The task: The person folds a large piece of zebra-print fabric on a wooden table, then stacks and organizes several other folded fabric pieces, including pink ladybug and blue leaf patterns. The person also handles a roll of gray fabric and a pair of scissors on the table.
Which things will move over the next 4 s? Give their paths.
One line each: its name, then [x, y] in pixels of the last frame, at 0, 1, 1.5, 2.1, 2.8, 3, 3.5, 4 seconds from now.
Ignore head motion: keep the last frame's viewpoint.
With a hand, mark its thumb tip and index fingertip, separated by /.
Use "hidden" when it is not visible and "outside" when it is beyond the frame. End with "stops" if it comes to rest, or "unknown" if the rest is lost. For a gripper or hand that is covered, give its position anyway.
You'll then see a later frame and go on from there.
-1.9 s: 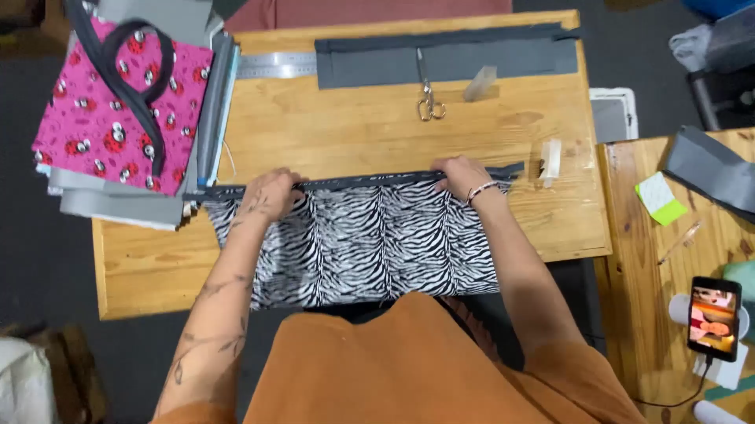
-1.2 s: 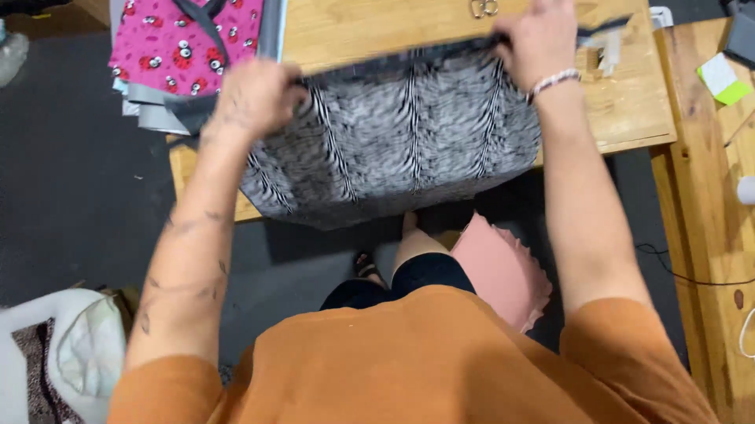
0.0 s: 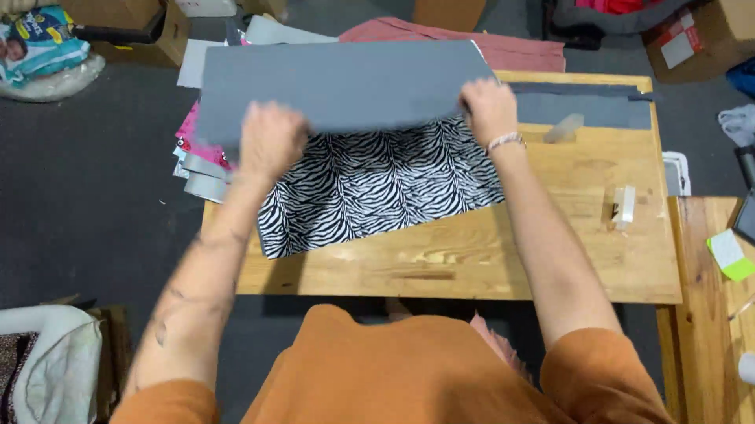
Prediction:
black-and-white zebra fabric with gray backing: [360, 135] [370, 149] [367, 142] [372, 191] [398, 244] [392, 238] [398, 238] [409, 238]
left hand: [298, 131]/[299, 134] [357, 235]/[357, 207] [351, 217]/[347, 212] [371, 300]/[367, 250] [356, 236]/[354, 224] [362, 248]/[361, 211] [381, 228]/[380, 199] [378, 233]/[380, 220]
right hand: [468, 106]/[465, 103] [457, 211]/[442, 188] [435, 214]/[424, 184] [449, 242]/[428, 242] [461, 235]/[458, 217] [448, 231]/[447, 214] [409, 287]/[417, 296] [417, 264]/[433, 265]

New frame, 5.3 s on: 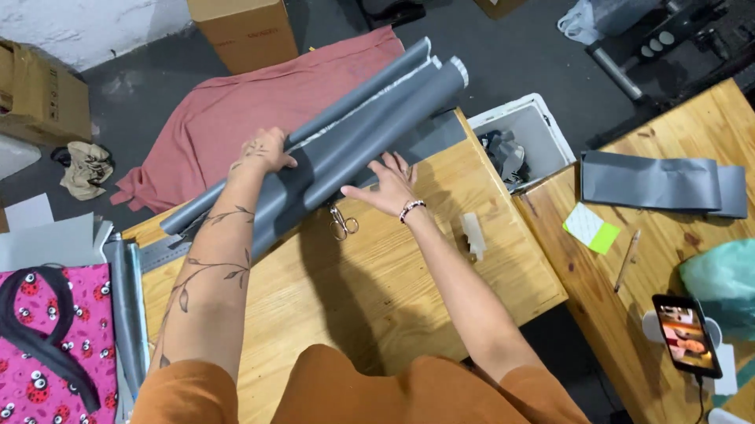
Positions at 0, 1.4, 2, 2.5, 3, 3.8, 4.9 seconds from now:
black-and-white zebra fabric with gray backing: [330, 147] [341, 167] stops
metal scissors: [340, 220] hidden [377, 239] [428, 237] [438, 252] stops
small clear plastic box: [472, 236] [472, 236] [472, 236] [472, 236] [476, 230] [486, 248] [486, 248]
fabric stack with pink ladybug print and gray strap: [57, 336] [57, 336] [57, 336] [57, 336] [57, 336] [57, 336] [65, 322]
left hand: [301, 163]/[285, 141] [364, 198]/[365, 192] [419, 291]/[408, 255] [452, 311]/[451, 289] [363, 315]/[372, 301] [145, 413]/[108, 417] [139, 410]/[135, 409]
right hand: [342, 191]/[366, 169] [458, 195]/[483, 175] [405, 223]/[419, 201] [437, 228]/[441, 211] [466, 241]/[481, 226] [271, 357]/[262, 355] [286, 387]/[279, 382]

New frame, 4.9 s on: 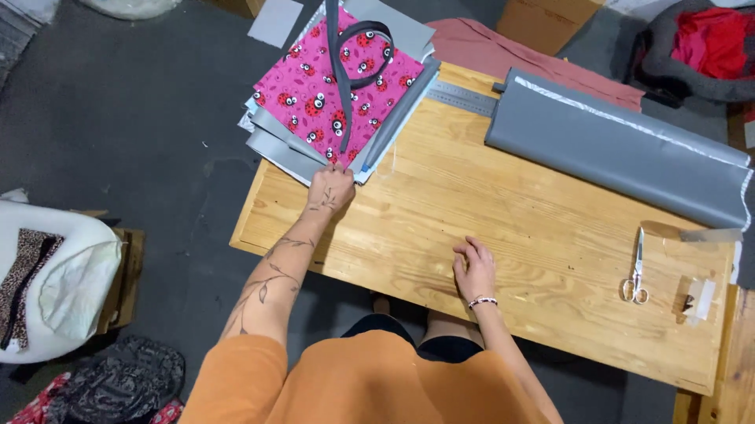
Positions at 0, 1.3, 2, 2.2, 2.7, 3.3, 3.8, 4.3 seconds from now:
fabric stack with pink ladybug print and gray strap: [339, 88] [348, 143] [345, 136] [344, 135] [344, 134] [346, 134] [345, 139] [352, 136]
left hand: [350, 182]/[346, 180] [363, 219]/[364, 213] [350, 209]/[348, 204] [344, 205]/[341, 203] [345, 204]/[343, 202] [345, 202]/[342, 198] [362, 231]/[361, 205] [340, 188]/[342, 170]
right hand: [458, 259]/[456, 251] [395, 223]/[391, 215] [394, 228]/[396, 220] [392, 232]/[394, 222] [378, 238]/[385, 226] [379, 212]/[389, 217] [379, 218]/[380, 217] [407, 198]/[406, 194]

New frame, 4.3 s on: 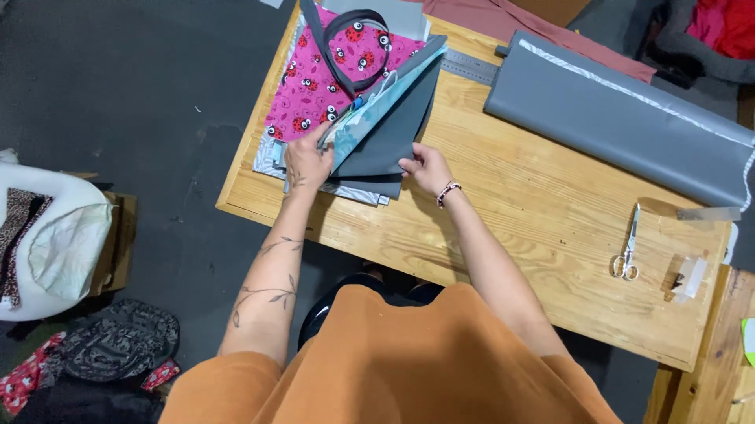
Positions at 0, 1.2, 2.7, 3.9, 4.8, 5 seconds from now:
fabric stack with pink ladybug print and gray strap: [344, 94] [363, 98] [354, 83] [342, 83] [351, 76] [348, 71]
left hand: [329, 146]/[331, 126] [327, 172]/[319, 167] [278, 145]/[281, 127] [273, 93]/[304, 115] [301, 120]/[306, 124] [299, 117]/[301, 123]
right hand: [399, 162]/[398, 157] [371, 190]/[374, 172] [335, 140]/[345, 144] [280, 138]/[317, 129] [422, 197]/[422, 195] [406, 184]/[425, 188]

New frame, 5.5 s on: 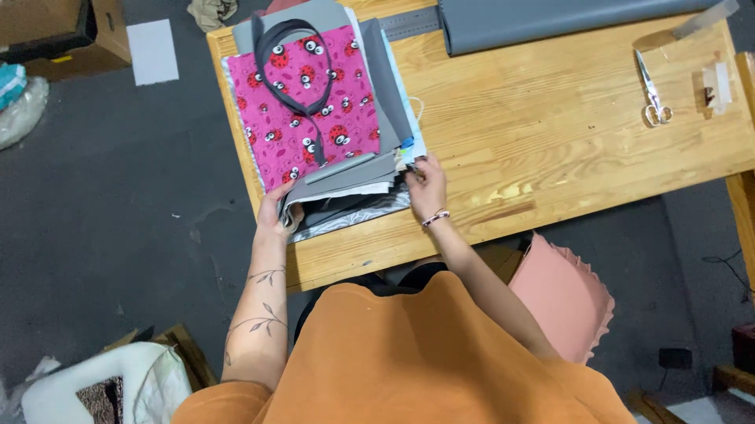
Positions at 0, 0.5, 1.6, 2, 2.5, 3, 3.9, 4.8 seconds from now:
folded light gray zebra-print fabric: [354, 217] [354, 217] [354, 217] [354, 217] [354, 217] [354, 217] [372, 192] [381, 193]
left hand: [291, 182]/[296, 186] [291, 185]/[296, 188] [353, 205]/[351, 184] [340, 199]/[335, 214] [333, 200]/[330, 213] [339, 197]/[336, 210] [345, 198]/[343, 188] [348, 202]/[348, 182]
right hand: [406, 173]/[404, 163] [414, 175]/[416, 173] [433, 177]/[428, 164] [410, 196]/[411, 185] [403, 194]/[403, 188] [406, 196]/[406, 177] [393, 191]/[394, 188] [453, 168]/[455, 163]

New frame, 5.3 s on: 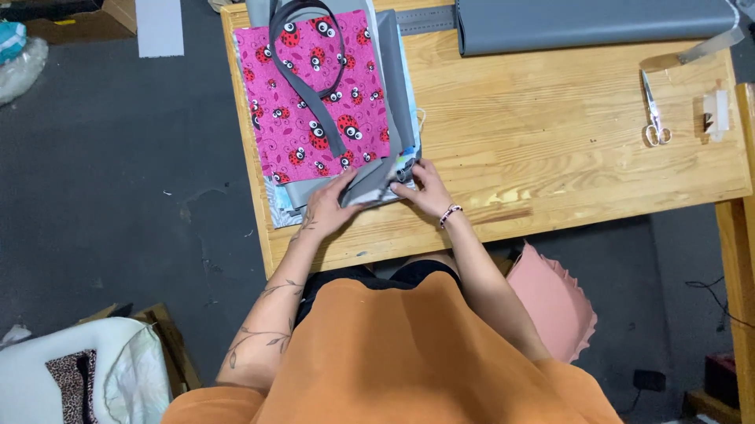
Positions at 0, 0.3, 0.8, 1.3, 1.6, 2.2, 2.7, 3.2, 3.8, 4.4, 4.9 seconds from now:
fabric stack with pink ladybug print and gray strap: [319, 104] [317, 105] [319, 107] [312, 102] [311, 100] [280, 87] [260, 86] stops
folded light gray zebra-print fabric: [283, 210] [283, 210] [286, 218] [372, 204] [404, 176] [439, 132] [480, 141] [373, 148] [355, 150] stops
left hand: [363, 208]/[358, 172] [302, 176]/[301, 171] [281, 153]/[278, 178] [292, 153]/[274, 145] [284, 152]/[269, 143] [257, 142]/[239, 130] [269, 138]/[203, 114] [309, 152]/[297, 121] [327, 197]/[325, 171] [413, 221]/[412, 176] [413, 222]/[412, 174]
right hand: [391, 187]/[400, 174] [416, 188]/[417, 183] [406, 180]/[409, 179] [408, 186]/[413, 154] [444, 177]/[446, 148] [511, 175]/[512, 143] [611, 193]/[624, 145] [465, 180]/[471, 149] [432, 219]/[443, 199] [418, 180]/[423, 183] [427, 192]/[432, 194]

